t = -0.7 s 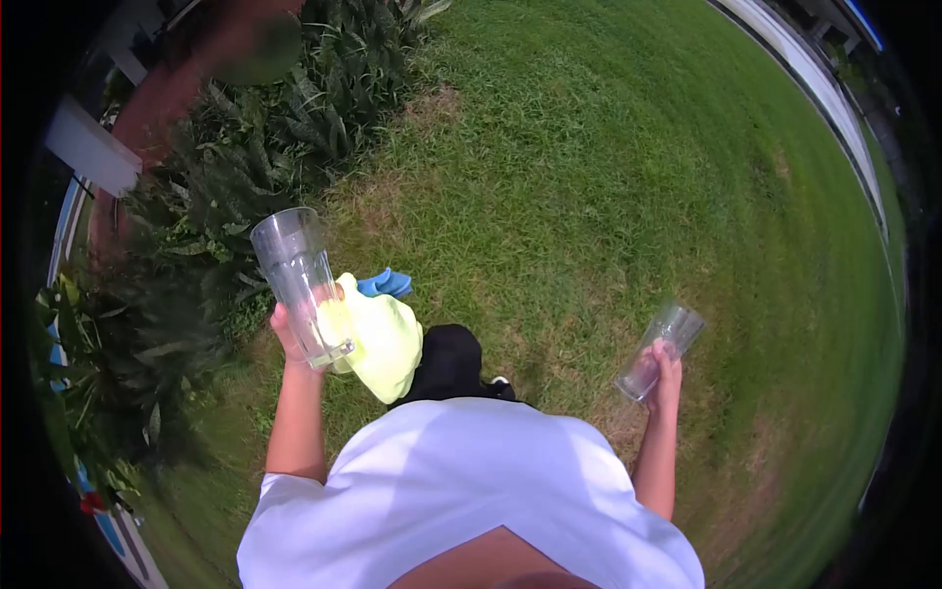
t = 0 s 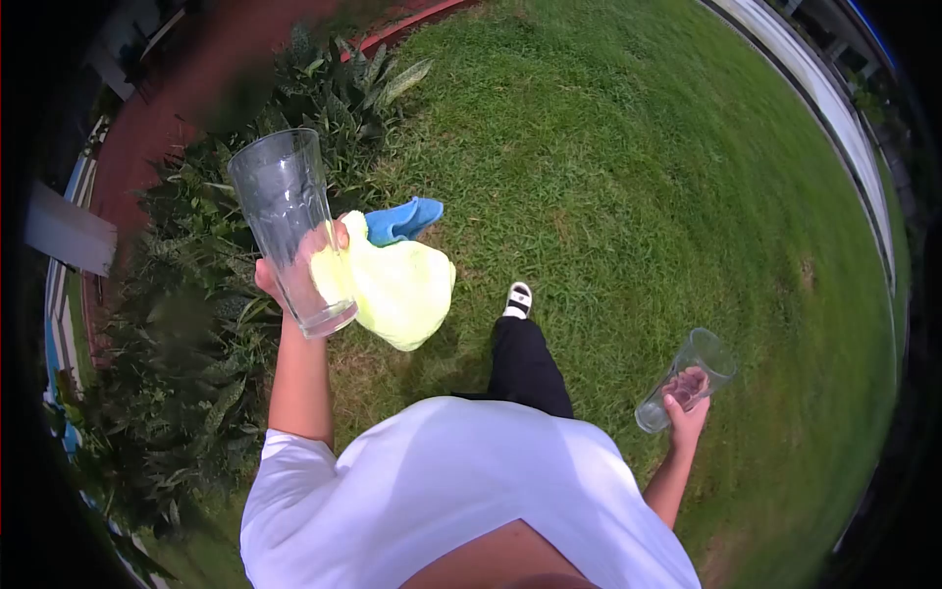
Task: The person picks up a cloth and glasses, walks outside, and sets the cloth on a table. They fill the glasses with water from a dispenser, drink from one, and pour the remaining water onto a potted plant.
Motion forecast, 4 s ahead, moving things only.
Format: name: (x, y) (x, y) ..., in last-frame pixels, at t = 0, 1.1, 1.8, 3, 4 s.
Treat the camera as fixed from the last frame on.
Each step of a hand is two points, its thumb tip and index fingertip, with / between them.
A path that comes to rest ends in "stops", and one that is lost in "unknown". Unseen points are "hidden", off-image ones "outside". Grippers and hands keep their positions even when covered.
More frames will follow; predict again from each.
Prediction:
tall clear drinking glass: (294, 233) outside outside outside (119, 53)
tall clear drinking glass: (684, 381) outside outside outside (148, 35)
yellow and blue cloths: (395, 277) outside outside outside (125, 51)
left hand: (243, 277)/(331, 234) outside outside outside (120, 50)/(120, 55)
right hand: (664, 394)/(688, 366) outside outside outside (148, 36)/(147, 36)

